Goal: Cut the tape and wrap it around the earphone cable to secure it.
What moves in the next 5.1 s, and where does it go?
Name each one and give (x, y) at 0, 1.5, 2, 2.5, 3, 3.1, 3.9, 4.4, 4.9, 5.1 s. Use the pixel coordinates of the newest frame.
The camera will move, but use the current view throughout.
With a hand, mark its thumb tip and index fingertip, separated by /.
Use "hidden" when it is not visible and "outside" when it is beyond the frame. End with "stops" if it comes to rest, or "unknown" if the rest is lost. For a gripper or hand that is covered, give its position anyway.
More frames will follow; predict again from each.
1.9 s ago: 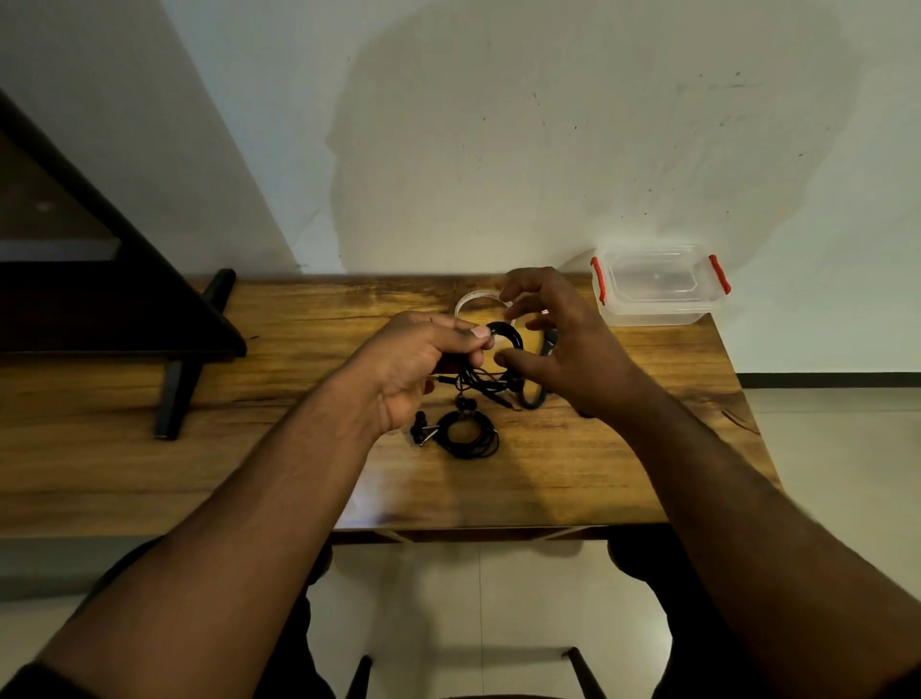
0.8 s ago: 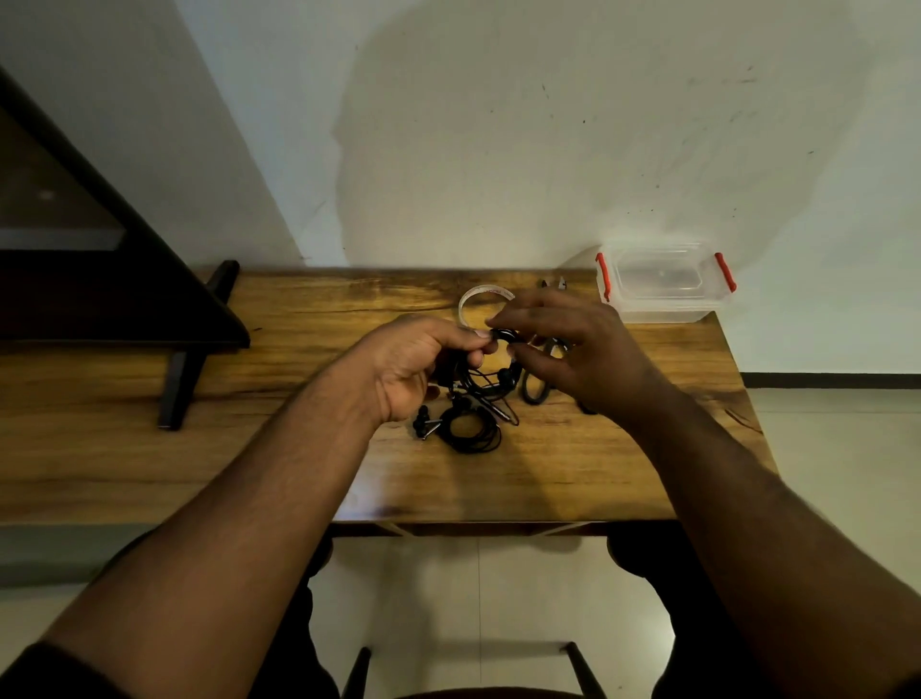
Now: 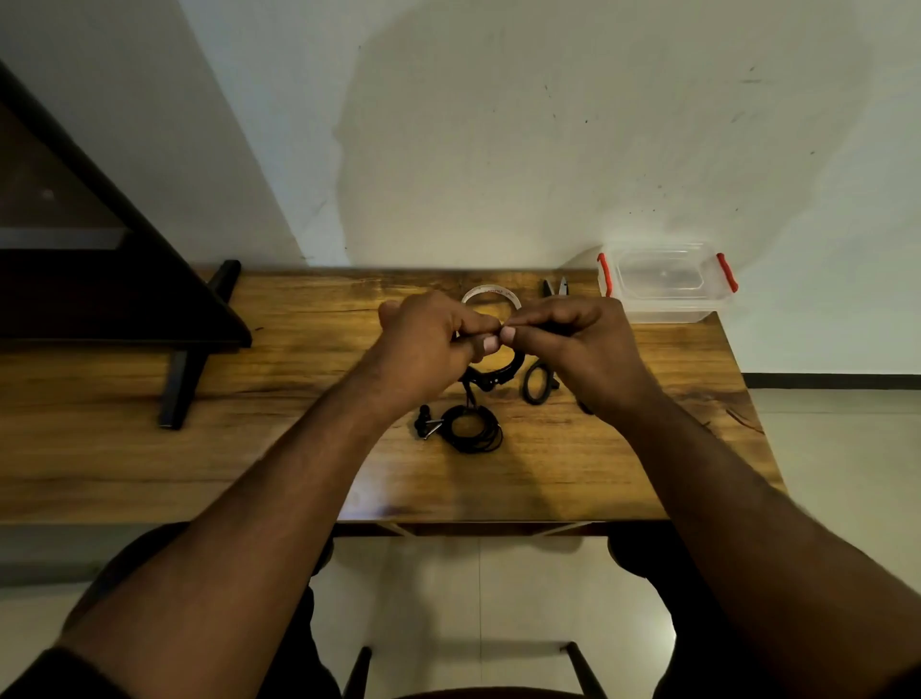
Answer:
coiled black earphone cable: (492, 362) (500, 348) (485, 346) (480, 357) (482, 364) (485, 359) (513, 361) (496, 341) (527, 429) (539, 453)
left hand: (499, 334)/(520, 326) (479, 323)/(495, 312) (481, 310)/(484, 325) (478, 335)/(486, 338) (482, 334)/(501, 329) (482, 325)/(499, 316) (490, 338)/(519, 325) (486, 311)/(494, 309) (528, 383)/(534, 397) (530, 409)/(532, 399)
right hand: (507, 331)/(504, 322) (521, 312)/(534, 299) (489, 352)/(479, 303) (496, 332)/(483, 322) (494, 331)/(484, 321) (496, 327)/(484, 312) (523, 349)/(535, 338) (514, 318)/(506, 297) (534, 386)/(528, 390) (549, 419)/(545, 422)

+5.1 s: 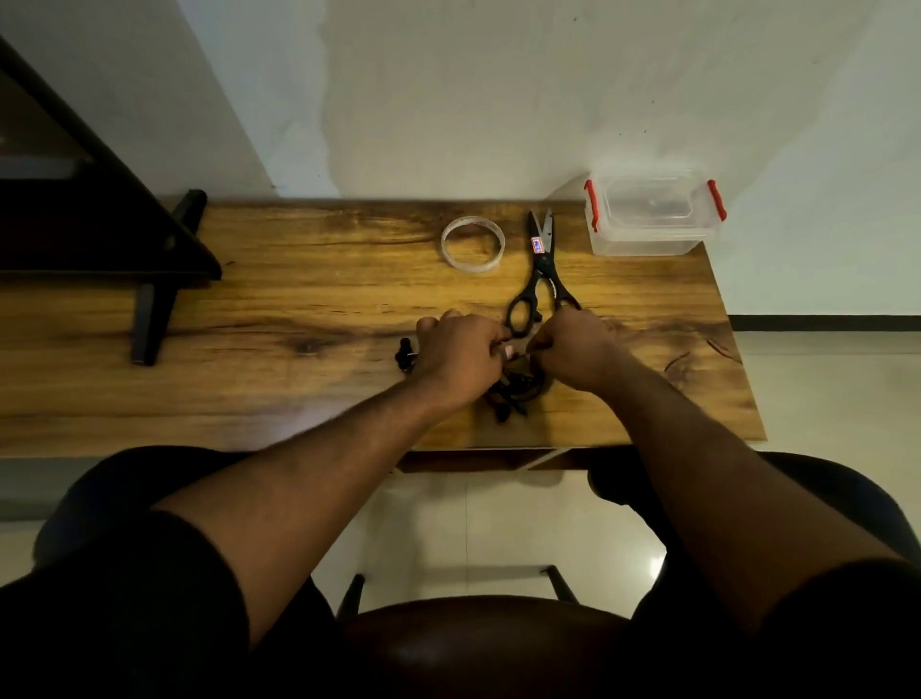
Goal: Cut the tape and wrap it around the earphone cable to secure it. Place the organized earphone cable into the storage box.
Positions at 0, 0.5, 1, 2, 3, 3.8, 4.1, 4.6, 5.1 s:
coiled black earphone cable: (521, 383) (521, 367) (521, 367) (521, 367) (521, 367) (521, 367) (521, 367) (520, 371) (507, 326)
coiled black earphone cable: (407, 356) (407, 356) (407, 356) (407, 356) (407, 356) (407, 356) (407, 356) (461, 365) (407, 303)
clear plastic box with red latches: (652, 221) (652, 221) (647, 218) (368, 283) stops
clear plastic lid: (655, 202) (655, 202) (648, 203) (373, 276) (375, 260) (467, 227) stops
left hand: (512, 337)/(513, 329) (540, 282)/(549, 279) (608, 211)/(594, 204) (297, 283)/(292, 269) (300, 237)/(295, 247) (374, 283)/(389, 222) (383, 286)/(400, 231) (448, 342)/(448, 337) (414, 299)/(410, 292)
right hand: (531, 350)/(527, 354) (590, 263)/(598, 280) (692, 206)/(721, 195) (430, 268)/(426, 277) (432, 242)/(439, 261) (505, 238)/(516, 221) (495, 254)/(503, 229) (514, 345)/(505, 335) (510, 319)/(501, 304)

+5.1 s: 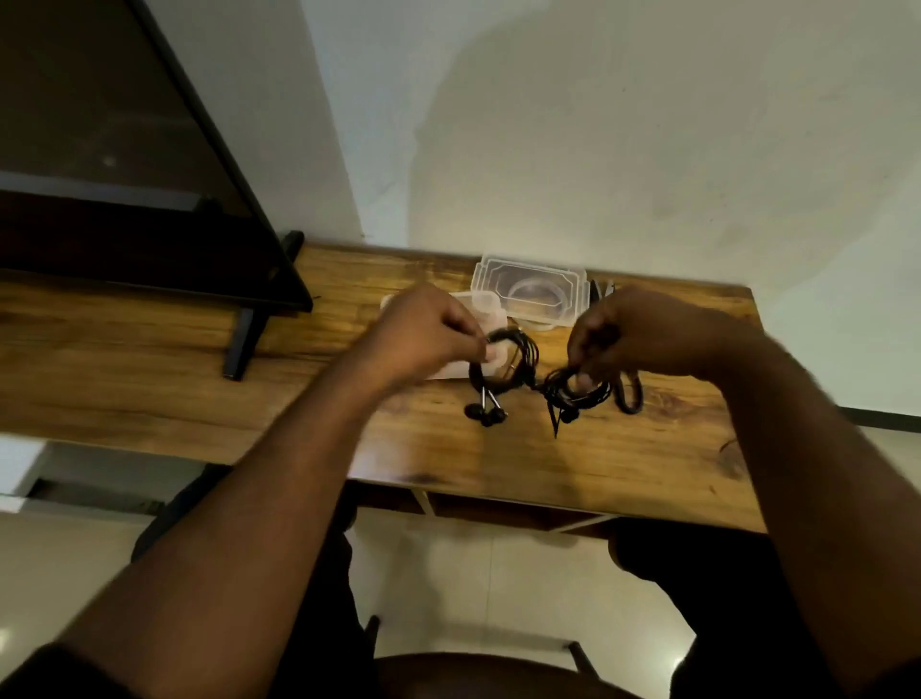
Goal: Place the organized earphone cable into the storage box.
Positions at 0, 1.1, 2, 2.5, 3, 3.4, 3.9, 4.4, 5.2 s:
coiled black earphone cable: (576, 388) (462, 331) (462, 331) (462, 331) (462, 331) (462, 331) (462, 331) (568, 284) (728, 289)
coiled black earphone cable: (504, 360) (409, 340) (414, 331) (414, 331) (414, 331) (414, 331) (414, 331) (515, 278) (684, 281)
clear plastic box with red latches: (453, 334) (453, 334) (453, 334) (453, 334) (441, 335) (440, 333) (445, 332) (542, 286) (710, 293)
clear plastic lid: (530, 291) (530, 291) (567, 264) (448, 307) (442, 329) (442, 327) (446, 324) (540, 278) (709, 280)
left hand: (493, 353)/(489, 346) (421, 318)/(399, 315) (386, 282)/(391, 277) (395, 295)/(385, 295) (396, 318)/(378, 317) (391, 317)/(383, 339) (390, 319)/(376, 309) (485, 275)/(489, 283) (671, 277)/(655, 276)
right hand: (579, 381)/(571, 367) (495, 300)/(494, 286) (559, 256)/(555, 250) (492, 272)/(493, 262) (491, 318)/(501, 293) (491, 322)/(493, 336) (498, 316)/(508, 324) (612, 278)/(608, 278) (749, 303)/(773, 277)

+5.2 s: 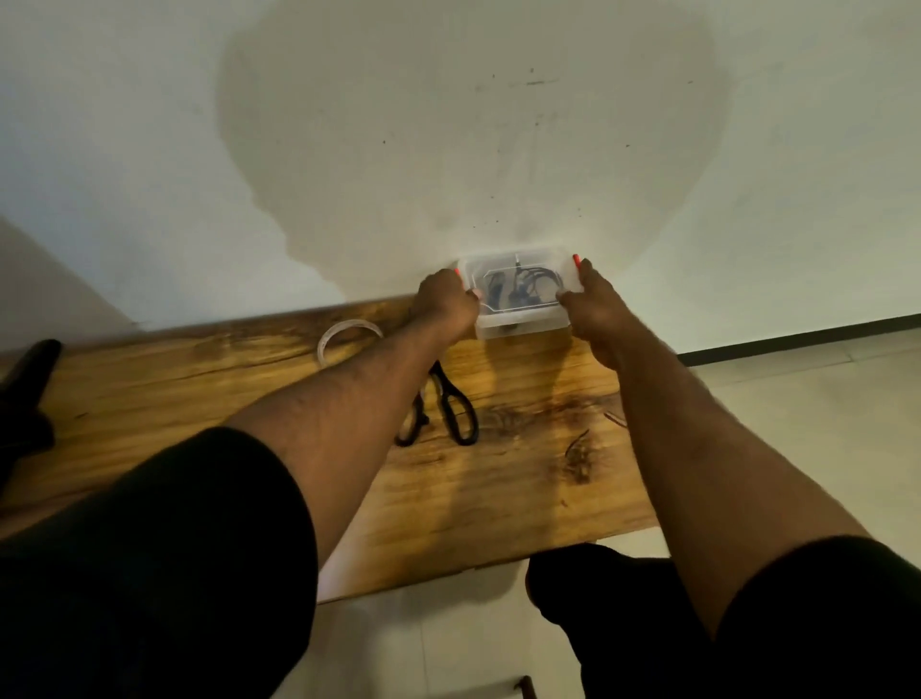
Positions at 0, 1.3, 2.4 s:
black-handled scissors: (436, 376) (534, 400) (571, 396)
roll of clear tape: (350, 349) (443, 387) (513, 386)
left hand: (476, 288)/(466, 289) (468, 419)/(458, 349) (542, 425)/(519, 341)
right hand: (557, 295)/(575, 262) (519, 485)/(530, 386) (556, 462)/(580, 386)

